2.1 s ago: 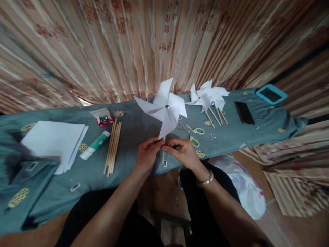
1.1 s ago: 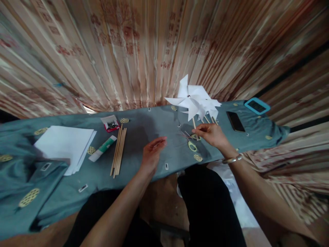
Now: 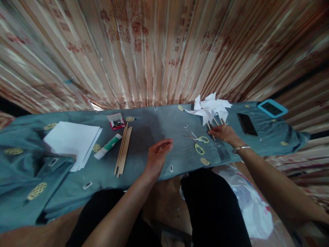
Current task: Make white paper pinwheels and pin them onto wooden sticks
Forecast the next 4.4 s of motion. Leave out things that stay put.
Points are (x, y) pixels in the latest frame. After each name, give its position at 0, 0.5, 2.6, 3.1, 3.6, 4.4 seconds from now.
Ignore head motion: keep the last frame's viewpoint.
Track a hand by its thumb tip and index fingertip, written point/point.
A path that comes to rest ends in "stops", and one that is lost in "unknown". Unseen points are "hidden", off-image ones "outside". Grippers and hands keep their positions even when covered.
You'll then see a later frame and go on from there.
square white paper sheet: (72, 141) (72, 141) (72, 141) (71, 141) (69, 141) (152, 135)
left hand: (174, 145)/(173, 141) (171, 146)/(171, 145) (166, 160)/(168, 168) (166, 160)/(166, 170) unknown
right hand: (209, 132)/(212, 135) (190, 137)/(192, 140) (92, 127)/(92, 127) (88, 128)/(90, 129) (87, 126)/(89, 129) (169, 138)/(171, 141)

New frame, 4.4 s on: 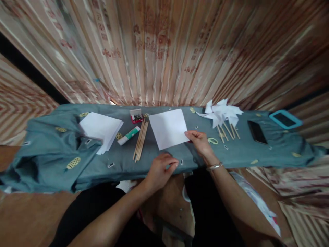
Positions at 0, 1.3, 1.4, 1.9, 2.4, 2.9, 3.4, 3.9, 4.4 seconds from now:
square white paper sheet: (169, 128) (168, 145) (169, 145) (169, 145) (168, 146) (166, 143) (166, 144) (170, 145) (170, 145)
left hand: (177, 162)/(180, 164) (163, 160)/(167, 156) (164, 161)/(168, 158) (167, 163)/(168, 162) (165, 165)/(167, 165) (164, 163)/(166, 163) (159, 163)/(161, 163) (160, 162)/(164, 160) (164, 167)/(169, 161)
right hand: (184, 132)/(183, 136) (186, 139)/(181, 135) (188, 147)/(180, 143) (173, 163)/(169, 163) (174, 166)/(169, 165) (169, 169)/(165, 165) (171, 170)/(168, 168) (176, 171)/(172, 168) (184, 169)/(182, 169)

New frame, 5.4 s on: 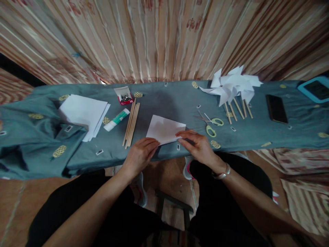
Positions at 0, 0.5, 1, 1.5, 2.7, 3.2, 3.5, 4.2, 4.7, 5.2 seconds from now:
square white paper sheet: (166, 130) (159, 128) (157, 128) (157, 128) (157, 126) (160, 126) stops
left hand: (157, 147)/(160, 144) (160, 151)/(166, 139) (164, 158)/(165, 140) (164, 158)/(164, 140) (162, 156)/(164, 139) (160, 155)/(163, 140) (161, 156)/(164, 139) (145, 165)/(152, 147) (144, 169)/(149, 151) (144, 169)/(148, 151)
right hand: (178, 140)/(174, 138) (164, 120)/(161, 122) (158, 120)/(157, 121) (157, 119)/(158, 120) (158, 128)/(162, 111) (171, 125)/(178, 110) (181, 119)/(188, 106) (179, 125)/(183, 111) (188, 121)/(189, 108) (186, 122)/(189, 109)

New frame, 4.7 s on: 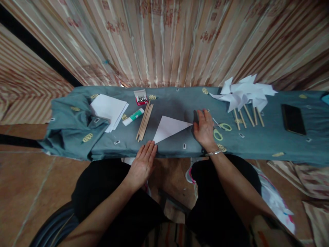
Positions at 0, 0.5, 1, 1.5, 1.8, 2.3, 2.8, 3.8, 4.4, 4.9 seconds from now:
square white paper sheet: (170, 127) (169, 127) (170, 127) (169, 129) (179, 118) (176, 124) (175, 129) (169, 127) (169, 136) (167, 129)
left hand: (152, 162)/(157, 146) (152, 161)/(157, 146) (154, 156)/(158, 143) (153, 141)/(156, 128) (163, 131)/(165, 115) (176, 137)/(179, 138) (163, 136)/(167, 139) (161, 131)/(161, 126) (165, 148)/(168, 144) (160, 137)/(161, 126)
right hand: (196, 123)/(197, 111) (194, 124)/(197, 112) (191, 124)/(189, 115) (185, 129)/(185, 128) (193, 127)/(194, 128) (191, 139)/(186, 138) (189, 134)/(183, 132) (178, 126)/(177, 124) (179, 146)/(172, 142) (175, 128)/(174, 129)

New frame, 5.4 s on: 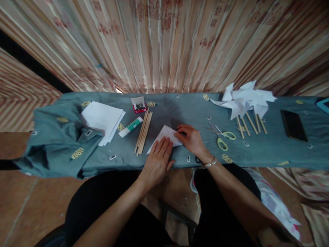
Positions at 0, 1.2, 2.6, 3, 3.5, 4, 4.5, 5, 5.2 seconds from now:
left hand: (174, 160)/(173, 144) (176, 162)/(172, 143) (176, 162)/(171, 143) (175, 161)/(175, 145) (160, 168)/(159, 151) (155, 170)/(152, 154) stops
right hand: (175, 133)/(175, 134) (175, 134)/(175, 130) (199, 139)/(204, 126) (180, 143)/(185, 128) (185, 142)/(188, 129) (191, 141)/(190, 130) (196, 138)/(190, 129) (181, 139)/(179, 133) (181, 139)/(178, 134)

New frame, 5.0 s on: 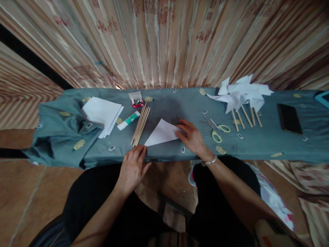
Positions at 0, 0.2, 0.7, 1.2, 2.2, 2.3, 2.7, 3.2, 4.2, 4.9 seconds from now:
square white paper sheet: (163, 132) (163, 133) (164, 132) (164, 132) (184, 124) (184, 123) (183, 125) (170, 106) (173, 106) (180, 107)
green-handled scissors: (216, 130) (216, 130) (216, 130) (216, 130) (216, 130) (216, 130) (216, 130) (213, 128) (214, 130) (207, 133)
left hand: (149, 161)/(148, 147) (149, 161)/(148, 147) (149, 161)/(147, 147) (150, 161)/(147, 147) (173, 125)/(174, 137) (176, 126)/(175, 140) (177, 131)/(174, 132) (169, 117)/(166, 114) (173, 119)/(172, 117) (175, 120)/(173, 121)
right hand: (176, 132)/(174, 127) (176, 132)/(174, 128) (179, 132)/(176, 128) (180, 132)/(179, 132) (204, 129)/(203, 129) (204, 128)/(203, 129) (206, 127)/(204, 121) (214, 130)/(212, 126) (215, 135)/(214, 132) (208, 136)/(207, 129)

